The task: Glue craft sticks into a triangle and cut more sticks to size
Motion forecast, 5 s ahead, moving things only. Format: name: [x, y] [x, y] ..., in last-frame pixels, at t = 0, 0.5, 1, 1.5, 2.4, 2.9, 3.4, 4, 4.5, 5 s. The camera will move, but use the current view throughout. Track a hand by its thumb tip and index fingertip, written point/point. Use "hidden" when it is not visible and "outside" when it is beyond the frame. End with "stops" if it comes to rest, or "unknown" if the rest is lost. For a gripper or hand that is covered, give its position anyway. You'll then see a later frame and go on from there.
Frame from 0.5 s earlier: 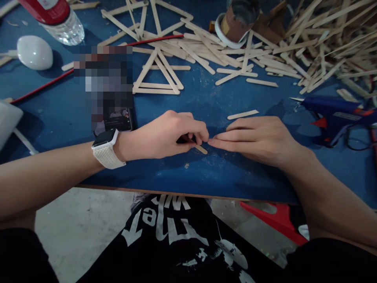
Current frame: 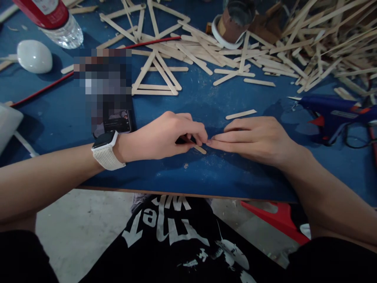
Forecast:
yellow utility knife: hidden hidden [226, 139] [225, 139] [235, 136] [242, 134] [241, 134] [241, 136] [241, 136] hidden
right hand: [224, 143]/[203, 142] [221, 146]/[204, 145] [229, 139]/[216, 138] [225, 139]/[216, 140] [218, 141]/[210, 144] [212, 142]/[208, 148] [210, 141]/[209, 148] [210, 143]/[209, 150] [209, 142]/[206, 149] unknown

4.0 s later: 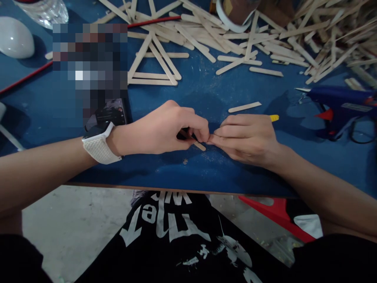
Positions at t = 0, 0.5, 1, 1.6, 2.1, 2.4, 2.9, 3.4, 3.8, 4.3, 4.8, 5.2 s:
left hand: [192, 138]/[202, 147] [192, 138]/[202, 148] [193, 137]/[202, 146] [192, 139]/[203, 146] [194, 139]/[201, 148] [194, 139]/[202, 147] [195, 139]/[202, 148] [192, 137]/[201, 145] [187, 137]/[199, 142] [189, 138]/[198, 142] [192, 139]/[203, 140] [193, 139]/[202, 140]

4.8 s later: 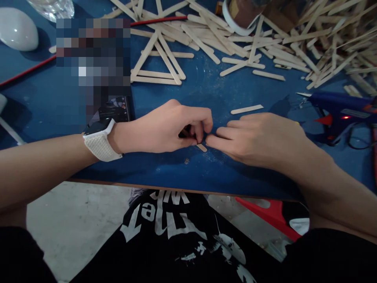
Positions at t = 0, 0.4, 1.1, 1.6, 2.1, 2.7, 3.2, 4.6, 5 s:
yellow utility knife: hidden hidden hidden hidden hidden [260, 134] [262, 129] hidden [253, 132]
left hand: [194, 139]/[205, 140] [195, 139]/[204, 141] [191, 137]/[207, 137] [195, 140]/[204, 139] [199, 143]/[198, 142] [199, 139]/[205, 141] [203, 140]/[202, 142] [190, 140]/[207, 140] [192, 140]/[207, 141]
right hand: [221, 136]/[213, 142] [225, 134]/[213, 142] [217, 135]/[212, 141] [219, 135]/[213, 142] [223, 133]/[212, 143] [225, 134]/[212, 141] [224, 132]/[218, 141] [210, 139]/[207, 141] [212, 138]/[207, 142]

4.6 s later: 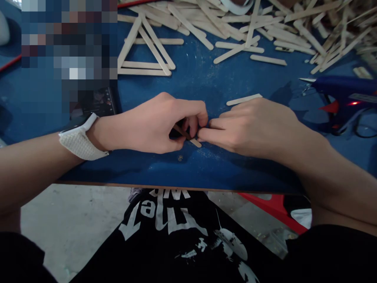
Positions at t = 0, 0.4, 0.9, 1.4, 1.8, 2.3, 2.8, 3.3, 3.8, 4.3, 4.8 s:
yellow utility knife: hidden [250, 123] hidden hidden hidden hidden hidden hidden [241, 116] [242, 115] hidden
left hand: [182, 136]/[201, 134] [184, 136]/[200, 136] [184, 135]/[201, 134] [184, 135]/[201, 133] [183, 133]/[198, 133] [183, 132]/[197, 133] [184, 131]/[198, 132] [180, 132]/[197, 131] [182, 125]/[198, 127] stops
right hand: [205, 134]/[203, 136] [207, 133]/[203, 137] [216, 127]/[208, 135] [212, 132]/[217, 135] [211, 129]/[207, 134] [208, 132]/[206, 135] [209, 130]/[209, 134] [211, 129]/[209, 134] [211, 123]/[206, 127] [213, 127]/[207, 126] [216, 126]/[205, 130]

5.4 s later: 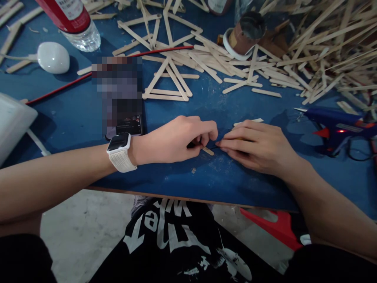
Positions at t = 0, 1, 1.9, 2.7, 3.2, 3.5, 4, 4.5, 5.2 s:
yellow utility knife: hidden hidden hidden [249, 138] [247, 139] [239, 142] [235, 143] [239, 141] [245, 138]
right hand: [222, 145]/[216, 146] [226, 146]/[213, 147] [226, 144]/[213, 145] [223, 144]/[214, 147] [218, 144]/[211, 147] [225, 148]/[221, 139] [226, 143]/[224, 142] [225, 144]/[216, 143] [215, 146]/[208, 150]

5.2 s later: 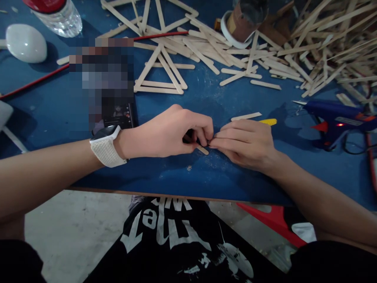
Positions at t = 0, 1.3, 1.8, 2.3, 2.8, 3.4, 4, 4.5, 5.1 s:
right hand: [211, 142]/[204, 146] [210, 143]/[202, 144] [213, 142]/[205, 146] [211, 143]/[204, 145] [210, 144]/[200, 144] [210, 146]/[203, 146] [216, 145]/[205, 145] [219, 146]/[211, 140] [223, 141]/[213, 144]

